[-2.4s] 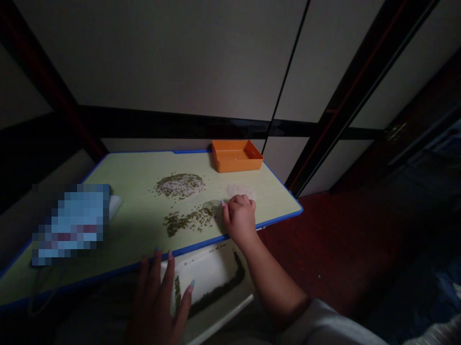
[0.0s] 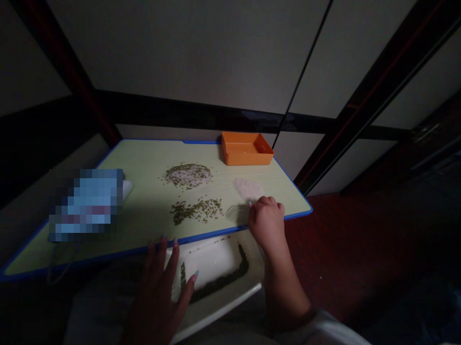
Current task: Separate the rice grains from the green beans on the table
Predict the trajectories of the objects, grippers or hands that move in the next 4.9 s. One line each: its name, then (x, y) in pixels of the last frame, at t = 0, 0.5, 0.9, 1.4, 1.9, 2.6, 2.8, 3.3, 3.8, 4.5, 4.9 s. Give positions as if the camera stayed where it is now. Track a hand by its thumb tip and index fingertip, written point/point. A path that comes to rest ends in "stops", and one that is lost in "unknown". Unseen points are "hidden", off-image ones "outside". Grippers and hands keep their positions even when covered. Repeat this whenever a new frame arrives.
clear plastic spoon: (236, 211) (233, 209) (232, 207) (231, 203) (231, 201) (238, 196) (246, 192) (234, 209) (249, 248) (242, 245) (238, 245)
left hand: (190, 274)/(178, 246) (191, 274)/(179, 246) (190, 274)/(180, 246) (191, 274)/(179, 246) (190, 275)/(179, 246) (191, 274)/(179, 246) (191, 275)/(179, 246) (190, 274)/(177, 247) (191, 272)/(176, 245) (187, 268)/(176, 241) (182, 267)/(175, 241)
right hand: (251, 206)/(251, 216) (249, 205)/(248, 212) (248, 202)/(247, 209) (246, 200)/(246, 206) (245, 198)/(245, 205) (250, 195)/(249, 202) (258, 192)/(255, 199) (254, 210)/(247, 221) (267, 242)/(259, 246) (248, 249)/(248, 251) (247, 250)/(246, 250)

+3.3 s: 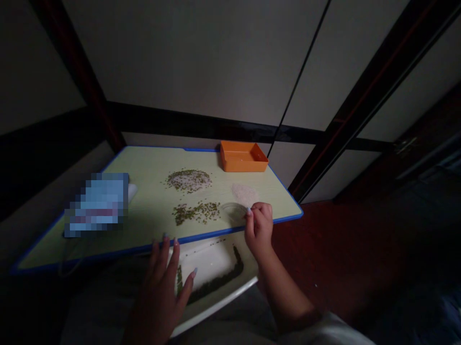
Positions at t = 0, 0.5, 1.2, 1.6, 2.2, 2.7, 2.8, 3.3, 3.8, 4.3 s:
clear plastic spoon: (232, 211) (245, 248) (239, 246) (235, 247) (244, 251) (247, 249) (247, 249) (248, 250) (249, 265) (256, 267)
white plastic basin with green beans: (210, 274) (210, 274) (210, 273) (207, 272) (218, 280) (220, 278) (220, 277) (222, 274) (228, 275) (235, 273)
left hand: (189, 272)/(179, 244) (191, 271)/(179, 243) (186, 268)/(177, 240) (182, 266)/(176, 241) (192, 271)/(186, 246) (199, 274)/(188, 249) (200, 273)/(188, 248) (199, 269)/(188, 243) (203, 266)/(187, 241) unknown
right hand: (249, 212)/(243, 222) (261, 242)/(254, 246) (244, 250)/(244, 252) (243, 250)/(242, 251) (251, 253)/(251, 256) (254, 253)/(253, 257) (255, 253)/(254, 257) (258, 253)/(255, 259) (263, 254)/(259, 261) (271, 258)/(265, 266)

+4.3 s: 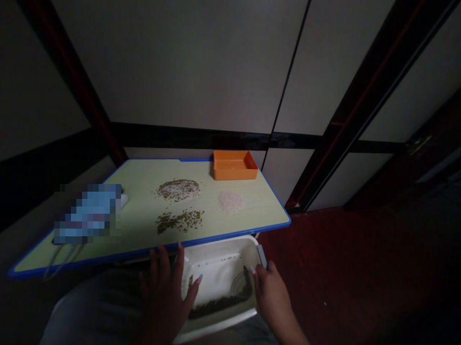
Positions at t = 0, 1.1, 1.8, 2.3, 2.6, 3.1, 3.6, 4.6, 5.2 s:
clear plastic spoon: (241, 280) (232, 272) (235, 275) (232, 273) (234, 273) (234, 268) (228, 211) (206, 202) (199, 197)
white plastic basin with green beans: (218, 286) (208, 282) (209, 285) (209, 284) (208, 285) (207, 283) (211, 283) (206, 284) (210, 294)
right hand: (257, 270)/(252, 279) (246, 261)/(242, 271) (248, 264)/(245, 272) (245, 264)/(243, 272) (247, 263)/(246, 272) (249, 259)/(243, 264) (246, 203)/(239, 213) (217, 197)/(219, 201) (207, 189)/(211, 192)

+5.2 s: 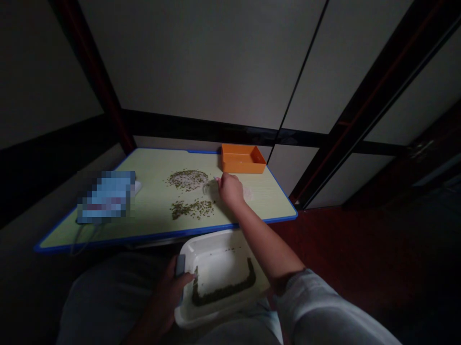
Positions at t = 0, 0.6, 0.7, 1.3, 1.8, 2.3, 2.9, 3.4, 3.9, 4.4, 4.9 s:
clear plastic spoon: (210, 187) (209, 192) (211, 191) (213, 193) (216, 188) (210, 190) (212, 193) (211, 193) (218, 197) stops
left hand: (194, 273)/(190, 257) (194, 265)/(188, 256) (194, 263)/(188, 254) (194, 267)/(189, 246) (197, 269)/(200, 253) (196, 268)/(196, 247) (197, 268)/(198, 252) (196, 268)/(198, 252) (198, 269)/(201, 252) (200, 272)/(200, 248) (200, 268)/(194, 241)
right hand: (218, 180)/(221, 183) (219, 184)/(221, 188) (220, 184)/(223, 188) (223, 185)/(226, 188) (226, 183)/(228, 186) (219, 188)/(223, 189) (227, 195)/(215, 188) (226, 194)/(215, 188) (233, 197)/(219, 191) (230, 199)/(217, 192) (228, 196)/(221, 190)

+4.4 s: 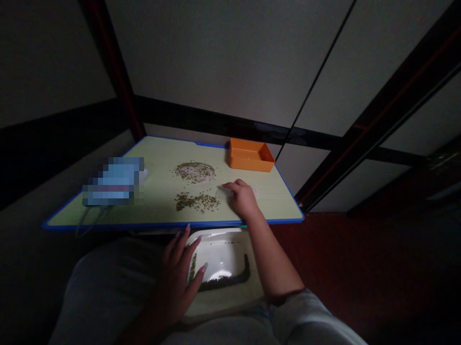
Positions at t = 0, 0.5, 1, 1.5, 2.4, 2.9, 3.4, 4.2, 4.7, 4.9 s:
clear plastic spoon: (221, 192) (224, 190) (222, 194) (222, 197) (223, 196) (232, 198) (231, 209) (225, 209) (221, 207) (220, 208)
left hand: (200, 265)/(202, 242) (200, 261)/(197, 234) (199, 258)/(186, 231) (199, 258)/(188, 231) (194, 262)/(195, 232) (192, 263)/(193, 233) stops
right hand: (236, 195)/(222, 187) (233, 192)/(226, 185) (225, 196)/(225, 189) (223, 199)/(221, 193) (229, 195)/(230, 199) (237, 196)/(241, 201) (235, 207)/(241, 211) (230, 207)/(236, 211) (227, 206)/(232, 209) (225, 206)/(230, 210)

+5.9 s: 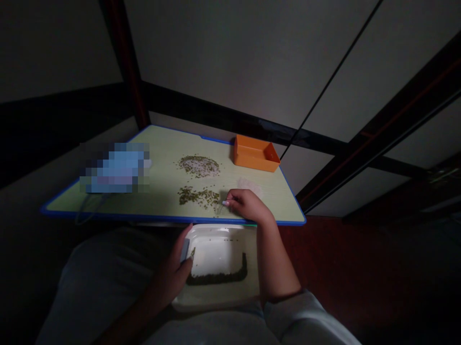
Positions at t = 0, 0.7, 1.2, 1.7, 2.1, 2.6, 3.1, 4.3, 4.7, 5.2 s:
clear plastic spoon: (220, 205) (219, 207) (217, 206) (218, 205) (234, 194) (234, 193) (245, 191) (238, 188) (243, 187) (234, 186)
right hand: (225, 203)/(229, 207) (225, 205)/(230, 208) (222, 204)/(226, 208) (225, 203)/(230, 208) (239, 194)/(243, 198) (239, 192)/(242, 196) (250, 188)/(251, 193) (243, 186)/(246, 190) (247, 182)/(249, 187) (237, 185)/(240, 190)

